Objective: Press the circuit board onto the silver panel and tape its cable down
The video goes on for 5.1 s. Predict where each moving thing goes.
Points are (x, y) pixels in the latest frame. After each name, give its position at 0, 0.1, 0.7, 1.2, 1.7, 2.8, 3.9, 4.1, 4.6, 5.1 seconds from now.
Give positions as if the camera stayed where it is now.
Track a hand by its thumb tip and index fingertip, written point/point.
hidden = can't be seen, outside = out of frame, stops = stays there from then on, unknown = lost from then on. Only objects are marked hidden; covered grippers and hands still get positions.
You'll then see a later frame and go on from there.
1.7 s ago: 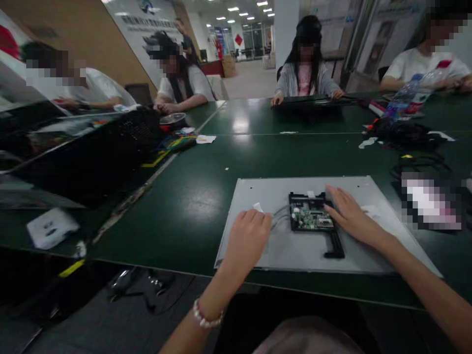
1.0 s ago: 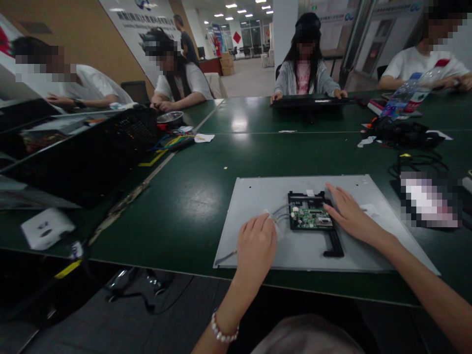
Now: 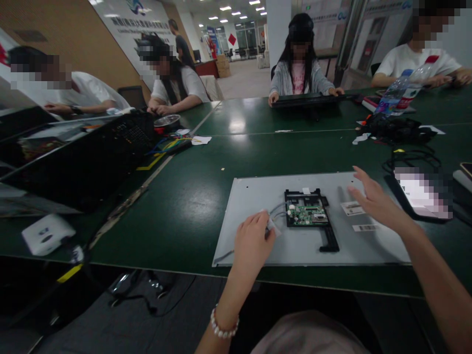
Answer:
silver panel: (313, 218) (313, 218) (312, 217) (298, 218) (275, 220) (231, 215) (198, 207) stops
circuit board in black bracket with cable: (307, 212) (307, 212) (307, 212) (307, 212) (307, 212) (307, 212) (307, 212) (307, 212) (307, 212) (188, 195)
long white tape strip: (271, 224) (270, 224) (160, 207) stops
left hand: (269, 230)/(271, 217) (268, 230)/(271, 222) (227, 243)/(222, 230) (218, 242)/(212, 228) (214, 251)/(214, 238) (264, 265)/(272, 249) (230, 246)/(227, 233) (226, 244)/(223, 232) (219, 239)/(216, 229) (199, 208)/(191, 216)
right hand: (349, 188)/(353, 168) (364, 184)/(370, 168) (388, 213)/(389, 195) (376, 214)/(372, 198) (357, 221)/(356, 201) (302, 265)/(295, 231) (248, 258)/(248, 226) (243, 256)/(244, 226) (244, 253)/(242, 230) (243, 253)/(242, 231)

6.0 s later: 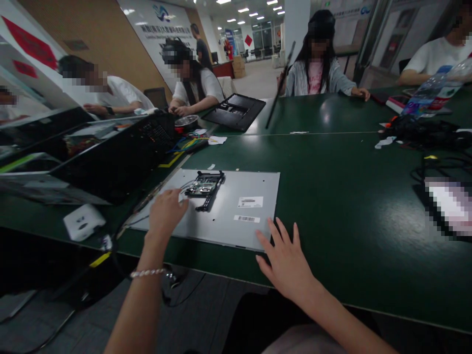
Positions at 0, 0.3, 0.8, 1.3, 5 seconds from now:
silver panel: (215, 206) (215, 206) (215, 206) (215, 206) (236, 217)
long white tape strip: (175, 192) (173, 189) (197, 156) (210, 166) (210, 166)
left hand: (187, 199)/(181, 192) (177, 200)/(181, 200) (193, 165)/(197, 162) (196, 171)/(193, 164) (178, 189)/(177, 191)
right hand: (257, 258)/(256, 234) (256, 256)/(256, 233) (256, 258)/(255, 234) (256, 258)/(256, 234) (316, 212)/(308, 200)

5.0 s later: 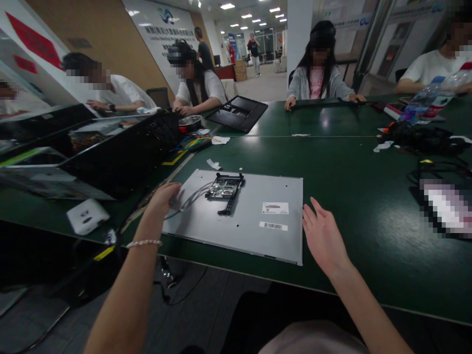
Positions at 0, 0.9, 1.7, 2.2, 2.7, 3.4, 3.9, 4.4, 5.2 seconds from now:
silver panel: (240, 212) (287, 220) (314, 215) (319, 213) stops
circuit board in black bracket with cable: (224, 190) (224, 190) (224, 190) (224, 190) (224, 190) (299, 194) (305, 196) (310, 202) (311, 204)
left hand: (183, 185)/(182, 187) (212, 195)/(212, 189) (240, 201)/(234, 191) (246, 203)/(240, 191) (245, 202)/(239, 190) (232, 206)/(237, 199) (237, 207)/(239, 201) (242, 210)/(243, 200) (243, 211)/(233, 195)
right hand: (319, 207)/(311, 197) (399, 216)/(387, 200) (416, 211)/(414, 198) (417, 207)/(409, 198) (383, 207)/(388, 191) (305, 206)/(300, 171) (310, 208)/(308, 167) (319, 215)/(318, 173) (339, 184)/(331, 173)

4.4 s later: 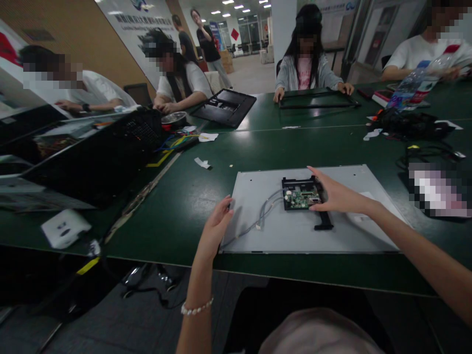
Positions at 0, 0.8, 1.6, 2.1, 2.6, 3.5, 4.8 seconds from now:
long white tape strip: (202, 163) (202, 163) (202, 163) (202, 163) (202, 163) (202, 163) (198, 176)
left hand: (233, 210)/(234, 199) (234, 211)/(223, 195) (237, 212)/(224, 195) (235, 211)/(224, 194) (237, 213)/(224, 195) (234, 216)/(231, 204) (200, 184)/(202, 183)
right hand: (312, 209)/(309, 167) (331, 176)/(322, 166) (331, 183)/(324, 172) (321, 204)/(315, 176) (320, 210)/(317, 174) (330, 197)/(326, 176) (327, 199)/(321, 179)

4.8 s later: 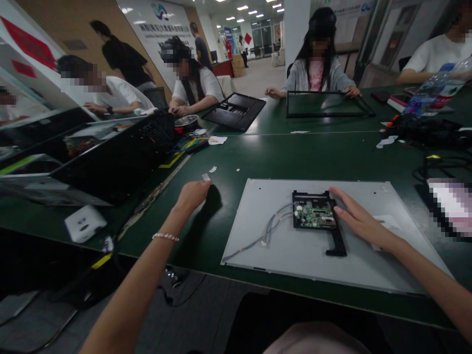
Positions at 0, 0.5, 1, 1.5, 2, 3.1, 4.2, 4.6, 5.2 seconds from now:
short white tape piece: (213, 169) (213, 169) (214, 168) (215, 168) (263, 164) (323, 188) (322, 190) stops
left hand: (208, 187)/(210, 186) (210, 177)/(212, 176) (210, 172)/(212, 174) (210, 171)/(214, 173) (257, 167)/(261, 167) (318, 190)/(317, 194) (316, 192)/(319, 192) (315, 188)/(317, 189) (222, 178)/(222, 172)
right hand: (335, 210)/(330, 188) (337, 209)/(332, 188) (338, 206)/(332, 186) (338, 205)/(331, 185) (335, 208)/(331, 185) (327, 221)/(329, 187) (327, 221)/(329, 187) (327, 221)/(330, 187) (332, 215)/(332, 187)

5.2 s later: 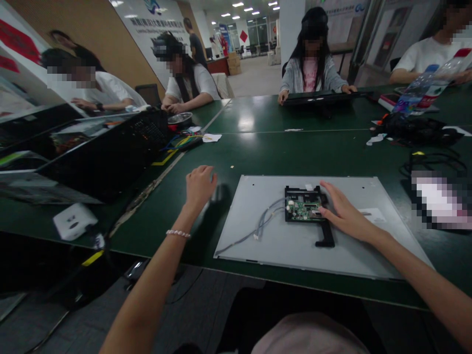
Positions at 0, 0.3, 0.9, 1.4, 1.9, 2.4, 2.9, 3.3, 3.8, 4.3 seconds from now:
long white tape strip: (201, 180) (201, 180) (200, 180) (214, 189) (260, 211) (262, 213) (262, 213) (266, 217) (268, 219) (265, 216)
left hand: (215, 175)/(215, 170) (210, 188)/(208, 181) (208, 185)/(207, 183) (215, 186)/(218, 186) (266, 226)/(272, 223) (272, 228)/(273, 221) (267, 223)/(270, 219) (269, 227)/(269, 217) (269, 227)/(266, 213) (263, 219)/(263, 210)
right hand: (321, 209)/(321, 182) (321, 210)/(321, 183) (322, 210)/(320, 184) (323, 208)/(322, 183) (323, 208)/(321, 183) (323, 208)/(321, 183) (323, 208)/(320, 183) (324, 206)/(323, 181) (368, 203)/(370, 184) (410, 228)/(411, 208)

